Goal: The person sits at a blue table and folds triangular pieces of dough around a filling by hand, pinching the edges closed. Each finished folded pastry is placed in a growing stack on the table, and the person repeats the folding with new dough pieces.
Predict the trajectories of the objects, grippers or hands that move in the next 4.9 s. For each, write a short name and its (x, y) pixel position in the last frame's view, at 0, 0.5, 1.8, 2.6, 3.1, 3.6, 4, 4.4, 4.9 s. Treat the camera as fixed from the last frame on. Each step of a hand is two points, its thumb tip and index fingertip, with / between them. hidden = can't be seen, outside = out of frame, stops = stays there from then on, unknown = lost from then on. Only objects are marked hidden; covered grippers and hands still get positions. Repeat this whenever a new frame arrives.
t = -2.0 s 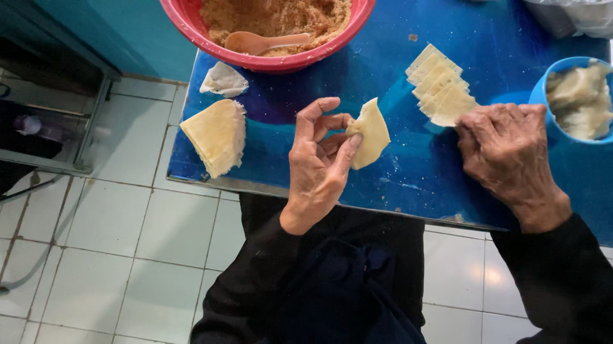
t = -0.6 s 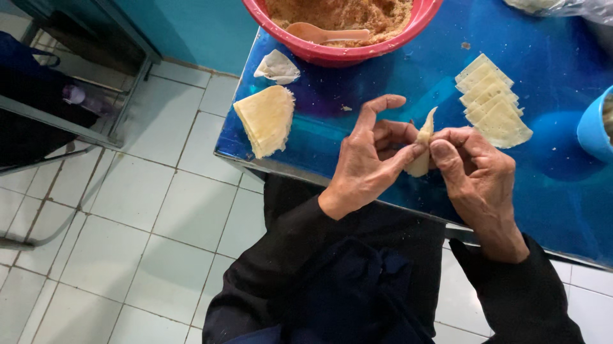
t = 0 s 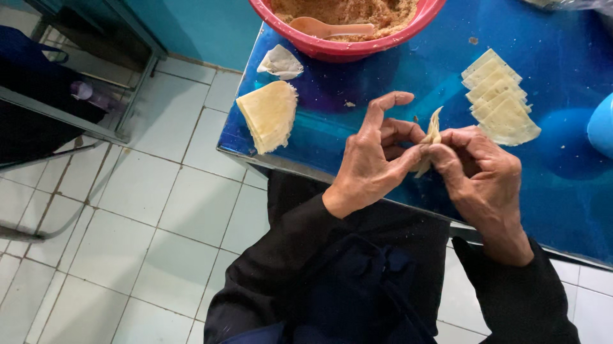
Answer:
left hand: (425, 148)/(407, 97) (429, 150)/(407, 96) (422, 145)/(396, 95) (417, 138)/(399, 93) (435, 156)/(404, 87) (427, 147)/(402, 87) (433, 154)/(404, 88) (427, 150)/(407, 89) (425, 149)/(405, 89)
right hand: (436, 148)/(437, 141) (439, 151)/(437, 145) (521, 142)/(530, 135) (496, 157)/(491, 147) (442, 151)/(442, 138) (451, 153)/(445, 144) (456, 152)/(445, 147) (445, 149)/(445, 143) (461, 143)/(452, 143)

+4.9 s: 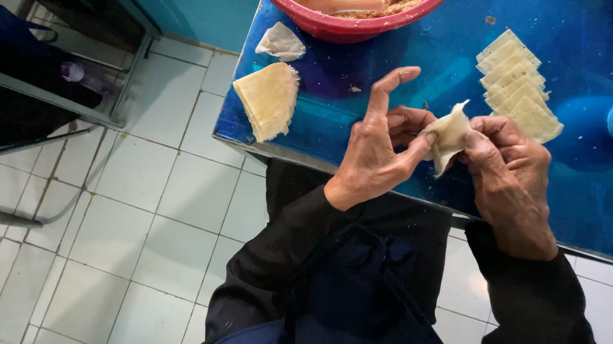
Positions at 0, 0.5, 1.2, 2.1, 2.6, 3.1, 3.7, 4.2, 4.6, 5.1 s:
small bunch of thin triangular dough wrappers: (446, 137) (447, 130) (435, 120) (429, 128) (435, 130) (440, 139) (431, 140) (428, 144) (427, 143) (450, 138)
thin triangular dough wrapper: hidden hidden (520, 145) (534, 136) (539, 135) (539, 135) hidden hidden hidden hidden
thin triangular dough wrapper: hidden hidden hidden hidden hidden hidden (557, 132) (534, 150) (540, 151) (540, 151)
left hand: (434, 136)/(414, 71) (435, 140)/(419, 74) (422, 120)/(396, 68) (422, 126)/(394, 72) (430, 132)/(405, 78) (436, 136)/(429, 85) (433, 135)/(422, 94) (430, 138)/(420, 96) (429, 138)/(419, 96) (434, 138)/(444, 99)
right hand: (473, 130)/(463, 130) (441, 146)/(452, 130) (559, 150)/(539, 126) (542, 149)/(543, 147) (509, 158)/(525, 148) (455, 141)/(454, 130) (572, 134)/(568, 129) (541, 163)/(540, 149) (569, 145)/(569, 135) (450, 153)/(459, 128)

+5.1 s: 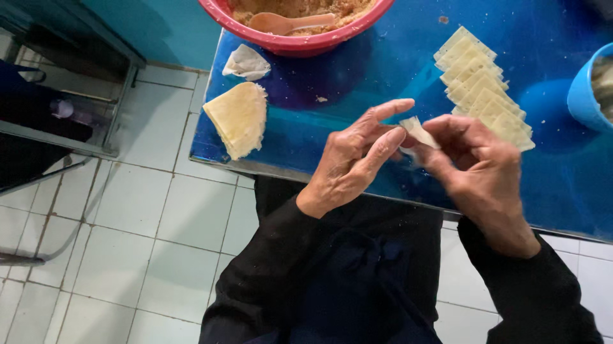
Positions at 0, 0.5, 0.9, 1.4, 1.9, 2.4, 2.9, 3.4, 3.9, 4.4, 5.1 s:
small bunch of thin triangular dough wrappers: (418, 136) (456, 195) (477, 250) (496, 249) (481, 290) (514, 297) (543, 195) (541, 124) (518, 142) (543, 132) (533, 136)
left hand: (401, 137)/(407, 99) (441, 209)/(447, 137) (452, 238)/(460, 201) (453, 255)/(458, 206) (461, 279)/(467, 269) (452, 292)/(486, 270) (489, 188)/(514, 174) (499, 125)/(522, 114) (469, 138)/(519, 117) (520, 131)/(523, 99) (510, 141)/(535, 98)
right hand: (420, 150)/(427, 125) (483, 172)/(458, 174) (507, 240)/(495, 212) (497, 267)/(513, 223) (495, 291)/(510, 301) (507, 296)/(521, 280) (552, 194)/(554, 184) (544, 126)/(553, 121) (529, 159)/(536, 154) (548, 132)/(559, 122) (547, 130)/(549, 126)

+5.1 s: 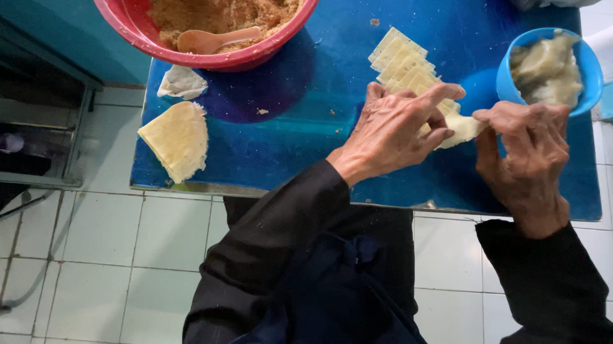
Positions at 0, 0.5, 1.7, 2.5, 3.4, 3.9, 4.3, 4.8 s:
small bunch of thin triangular dough wrappers: (459, 129) (451, 134) (442, 136) (447, 144) stops
left hand: (450, 132)/(465, 89) (431, 145)/(465, 99) (427, 109)/(445, 49) (425, 94)/(433, 39) (499, 97)/(534, 56) (501, 100)/(528, 56) (513, 100)/(528, 57) (505, 99)/(535, 30)
right hand: (481, 119)/(480, 115) (471, 124)/(475, 128) (469, 162)/(462, 139) (517, 122)/(548, 106) (508, 119)/(523, 100) (502, 130)/(532, 121) (502, 128)/(521, 115) (515, 138)/(545, 123)

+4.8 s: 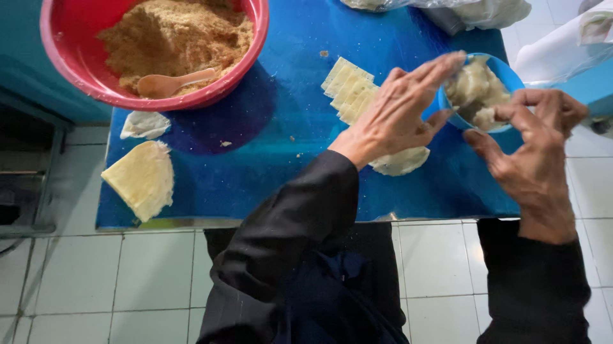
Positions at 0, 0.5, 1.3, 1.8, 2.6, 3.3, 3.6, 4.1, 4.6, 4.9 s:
left hand: (448, 114)/(461, 54) (393, 159)/(382, 79) (391, 164)/(365, 71) (378, 161)/(367, 105) (354, 141)/(345, 105) (355, 142)/(350, 106) (357, 140)/(351, 106) (358, 141)/(353, 103) (369, 154)/(375, 114) (387, 192)/(395, 159)
right hand: (465, 147)/(488, 131) (416, 154)/(420, 142) (400, 138)/(410, 99) (381, 121)/(386, 79) (365, 103)/(375, 52) (360, 77)/(375, 38) (365, 57)/(383, 28) (425, 139)/(426, 114) (412, 152)/(415, 127) (413, 145)/(415, 129)

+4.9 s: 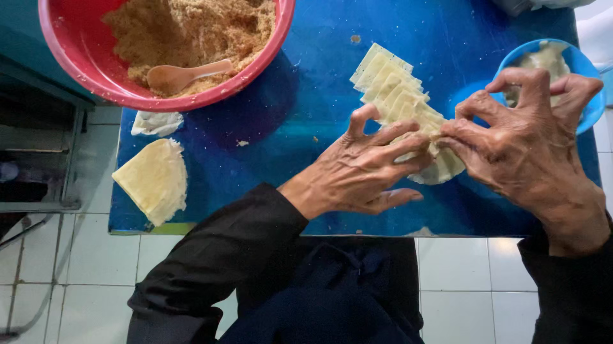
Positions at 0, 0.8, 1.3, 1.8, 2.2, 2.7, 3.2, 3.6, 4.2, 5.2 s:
left hand: (417, 197)/(429, 161) (411, 197)/(428, 135) (409, 194)/(408, 140) (384, 131)/(361, 86) (390, 135)/(377, 85) (393, 139)/(391, 95) stops
right hand: (450, 144)/(455, 126) (442, 111)/(456, 96) (404, 102)/(422, 76) (389, 70)/(410, 30) (400, 33)/(419, 11) (411, 84)/(422, 41) (396, 69)/(413, 26) (387, 35)/(410, 5) (398, 59)/(417, 14) (398, 71)/(418, 24)

